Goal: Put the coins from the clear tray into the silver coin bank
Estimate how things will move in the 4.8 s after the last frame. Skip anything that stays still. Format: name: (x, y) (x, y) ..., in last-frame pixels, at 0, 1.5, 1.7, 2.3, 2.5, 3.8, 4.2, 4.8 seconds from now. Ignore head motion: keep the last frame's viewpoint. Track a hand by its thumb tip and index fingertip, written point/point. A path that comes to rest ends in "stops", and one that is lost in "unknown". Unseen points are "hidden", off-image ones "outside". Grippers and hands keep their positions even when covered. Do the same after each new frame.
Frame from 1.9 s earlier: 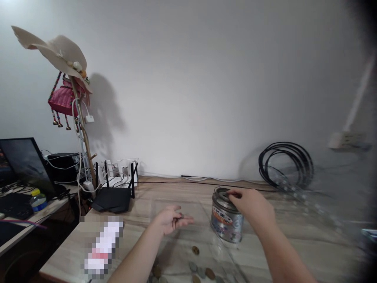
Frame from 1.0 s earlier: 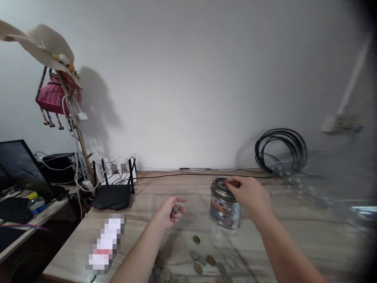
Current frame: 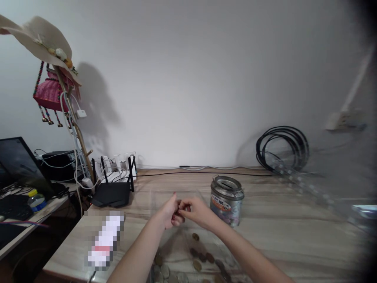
small handful of coins: hidden hidden hidden hidden hidden hidden (198, 271) (185, 248)
left hand: (177, 191)/(188, 207) (177, 193)/(187, 201) (182, 197)/(189, 204) (180, 237)/(177, 223) (184, 273)/(181, 242) outside outside/(208, 282) (190, 249)/(195, 247)
right hand: (182, 208)/(182, 211) (235, 180)/(233, 180) (231, 182)/(232, 185) (189, 252)/(182, 229) (201, 282)/(185, 250) outside (203, 272)/(204, 266) (209, 264)/(210, 260)

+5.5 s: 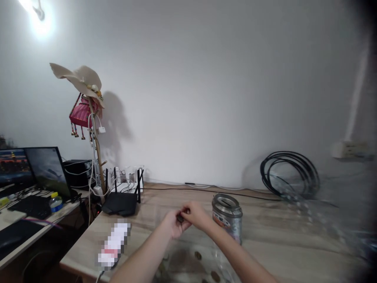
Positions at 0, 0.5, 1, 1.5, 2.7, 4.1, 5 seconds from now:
left hand: (182, 212)/(185, 210) (183, 218)/(187, 212) (186, 214)/(184, 209) (186, 209)/(188, 209) (181, 208)/(188, 214) (177, 201)/(190, 209) outside
right hand: (184, 215)/(182, 216) (222, 192)/(221, 193) (227, 198)/(228, 202) (185, 217)/(183, 223) (186, 221)/(183, 224) (227, 196)/(226, 197) outside

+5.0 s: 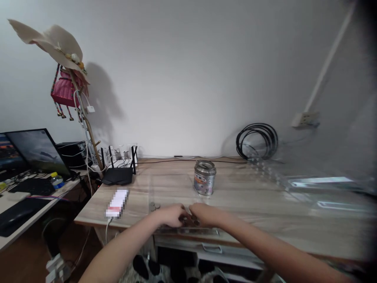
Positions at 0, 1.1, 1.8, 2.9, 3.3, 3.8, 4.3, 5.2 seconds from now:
handful of mixed coins: hidden (167, 210) hidden (149, 199) (155, 200) (168, 187) (168, 181) (168, 186)
left hand: (184, 228)/(192, 226) (170, 211)/(170, 208) unknown
right hand: (199, 225)/(194, 219) (188, 220)/(187, 217) (166, 196)/(165, 194) (156, 228)/(153, 224) (167, 196)/(166, 196) (169, 180)/(167, 183) (189, 163)/(188, 164) (177, 175)/(175, 176)

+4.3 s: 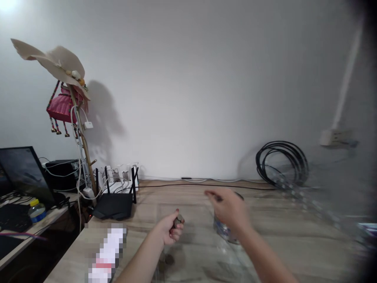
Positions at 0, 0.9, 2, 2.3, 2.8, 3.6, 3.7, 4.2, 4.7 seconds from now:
handful of mixed coins: (178, 221) (180, 228) (179, 230) (181, 232) (178, 232) (178, 229) (178, 230) (183, 226) (180, 227)
coin: hidden hidden (186, 223) (187, 219) (230, 194) hidden hidden hidden hidden
left hand: (179, 211)/(183, 223) (183, 223)/(184, 223) (187, 219)/(190, 228) (188, 218)/(189, 230) (183, 226)/(188, 225) (181, 222)/(188, 223) (181, 226)/(186, 225) (188, 219)/(189, 225) (185, 215)/(184, 227)
right hand: (207, 195)/(206, 195) (191, 213)/(188, 214) (188, 223)/(184, 227) (187, 223)/(183, 223) (235, 196)/(231, 194) (209, 200)/(208, 199) (224, 194)/(224, 196) (203, 203)/(200, 201) (182, 226)/(181, 223)

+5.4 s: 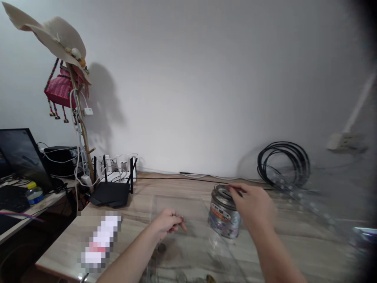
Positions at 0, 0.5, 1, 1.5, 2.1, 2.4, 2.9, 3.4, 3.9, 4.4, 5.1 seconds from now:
handful of mixed coins: (176, 223) (173, 215) (173, 224) (173, 223) (174, 223) (173, 221) (172, 221) (173, 218) (173, 217) (173, 220) (176, 219)
coin: hidden hidden hidden hidden hidden hidden hidden hidden (185, 197) (228, 192) hidden
left hand: (186, 218)/(184, 222) (181, 211)/(179, 206) (178, 221)/(181, 216) (182, 219)/(181, 212) (181, 216)/(181, 211) (179, 215)/(180, 209) (178, 215)/(179, 209) (179, 212)/(178, 207) (176, 211)/(179, 207) (179, 214)/(177, 209) (179, 204)/(186, 213)
right hand: (227, 189)/(226, 188) (208, 193)/(206, 190) (217, 191)/(216, 192) (225, 190)/(225, 191) (227, 192)/(230, 194) (225, 193)/(226, 196) (235, 196)/(236, 195) (215, 184)/(214, 185) (192, 196)/(190, 198) (229, 191)/(229, 193) (178, 212)/(175, 214)

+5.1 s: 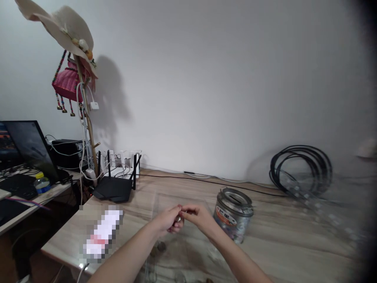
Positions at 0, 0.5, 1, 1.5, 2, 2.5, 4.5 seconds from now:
handful of mixed coins: (178, 219) (174, 220) (174, 216) (170, 219) (170, 219) hidden hidden
left hand: (182, 204)/(189, 213) (180, 218)/(183, 212) (173, 201)/(186, 212) (174, 201)/(186, 211) (174, 202)/(185, 210) (165, 192)/(183, 201) (169, 229)/(170, 228)
right hand: (180, 211)/(177, 213) (236, 192)/(234, 191) (213, 196)/(209, 193) (196, 204)/(193, 203) (239, 196)/(238, 196) (181, 220)/(174, 216) outside

